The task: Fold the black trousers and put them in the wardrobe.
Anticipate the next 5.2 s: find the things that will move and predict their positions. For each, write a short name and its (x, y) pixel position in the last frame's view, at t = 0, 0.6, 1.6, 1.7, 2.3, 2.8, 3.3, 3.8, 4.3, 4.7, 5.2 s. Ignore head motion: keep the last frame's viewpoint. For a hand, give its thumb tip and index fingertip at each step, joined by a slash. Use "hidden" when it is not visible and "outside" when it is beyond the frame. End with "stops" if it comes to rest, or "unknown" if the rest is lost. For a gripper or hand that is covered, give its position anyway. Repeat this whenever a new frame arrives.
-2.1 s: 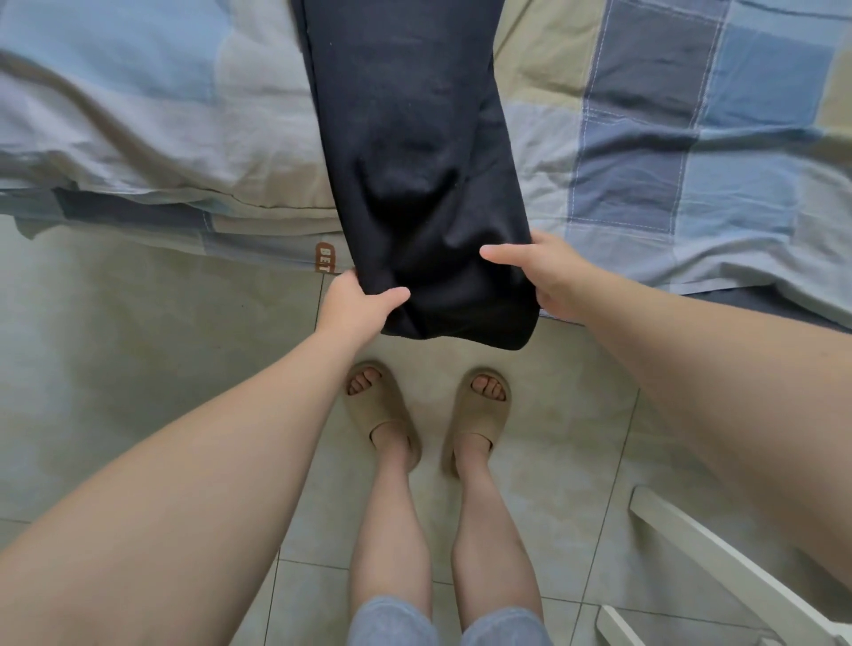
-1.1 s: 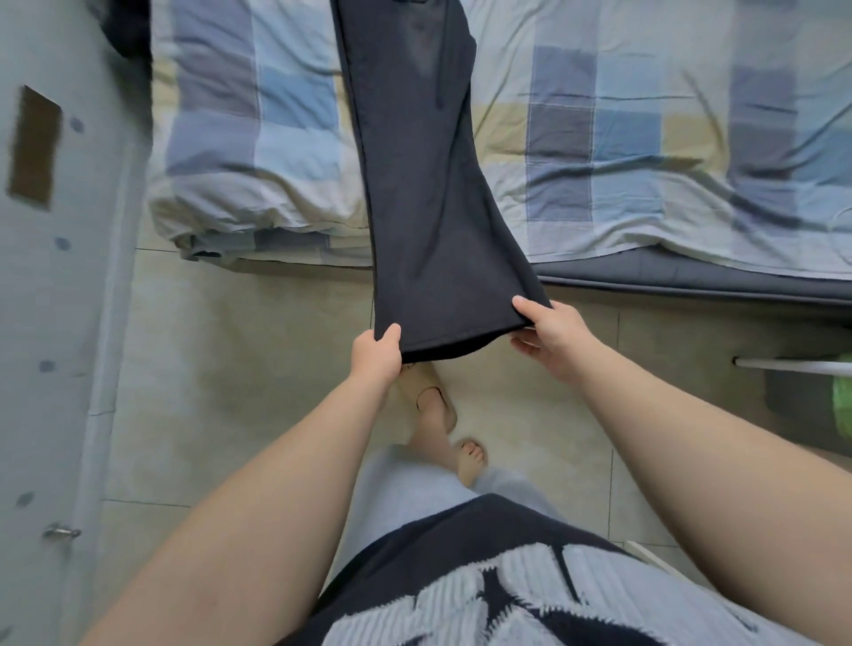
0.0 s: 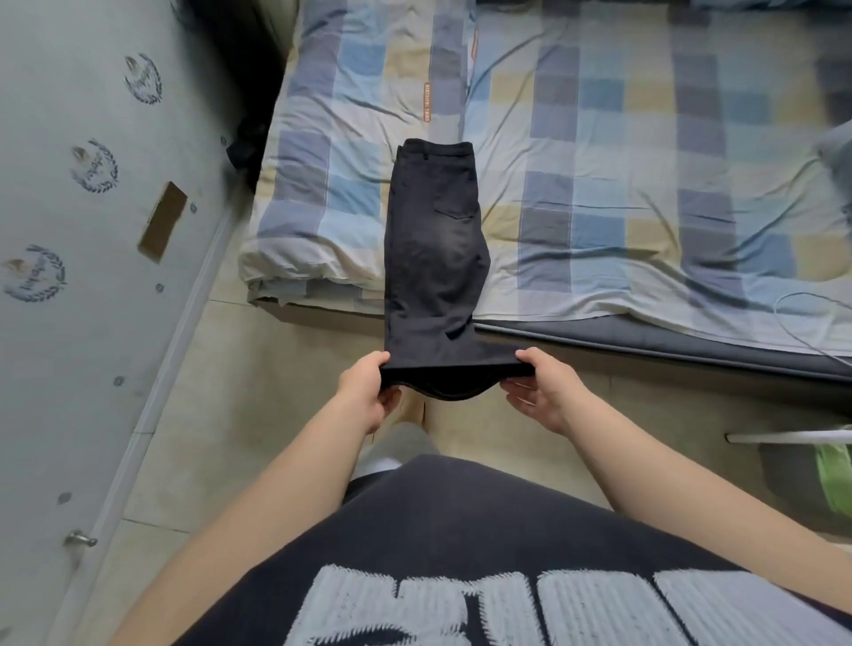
black trousers: (435, 273) (418, 150) (435, 204) (435, 204) (434, 208) (440, 205) (440, 220) (444, 181) (443, 209) (442, 217) (440, 219)
left hand: (389, 358)/(391, 363) (377, 133)/(379, 142) (415, 147)/(407, 152) (413, 168)/(407, 168) (417, 271)/(401, 284) (419, 263)/(411, 273) (415, 271)/(401, 287) (399, 171)/(404, 180) (439, 211)/(431, 188) (438, 221)/(430, 197) (424, 207)/(397, 216)
right hand: (515, 355)/(512, 361) (487, 136)/(481, 142) (467, 151)/(463, 161) (470, 172)/(467, 180) (464, 262)/(479, 273) (475, 256)/(480, 267) (483, 270)/(487, 280) (494, 189)/(499, 192) (460, 207)/(471, 200) (461, 224)/(473, 212) (473, 223)/(469, 236)

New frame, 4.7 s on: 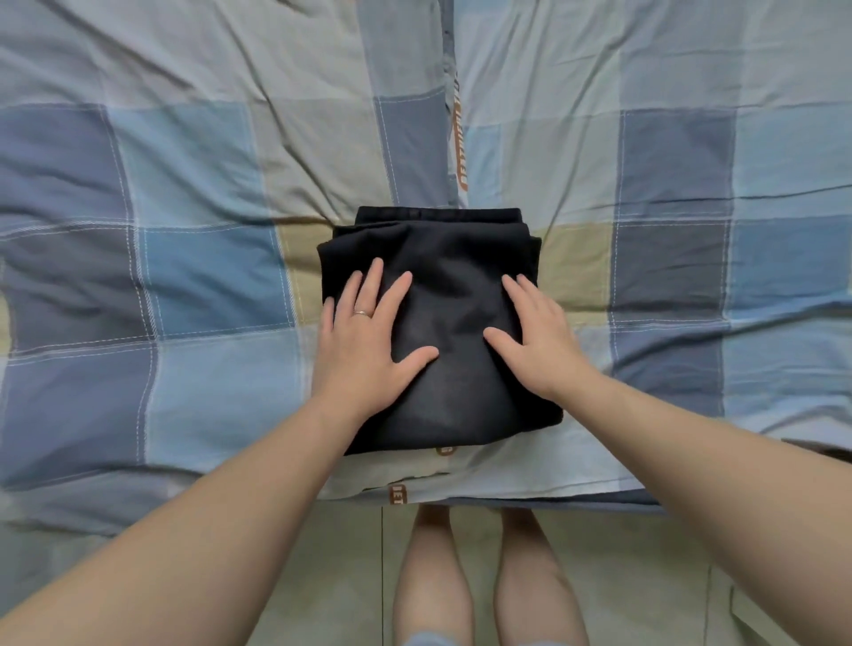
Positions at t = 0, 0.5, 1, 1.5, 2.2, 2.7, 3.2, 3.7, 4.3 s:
black trousers: (442, 330) (436, 333) (456, 390) (478, 524) hidden hidden hidden hidden hidden
left hand: (434, 346)/(402, 271) (392, 305)/(334, 308) (417, 384)/(414, 408) (412, 495)/(407, 477) unknown
right hand: (487, 327)/(507, 275) (516, 320)/(503, 329) (542, 374)/(527, 394) (574, 503)/(558, 498) unknown

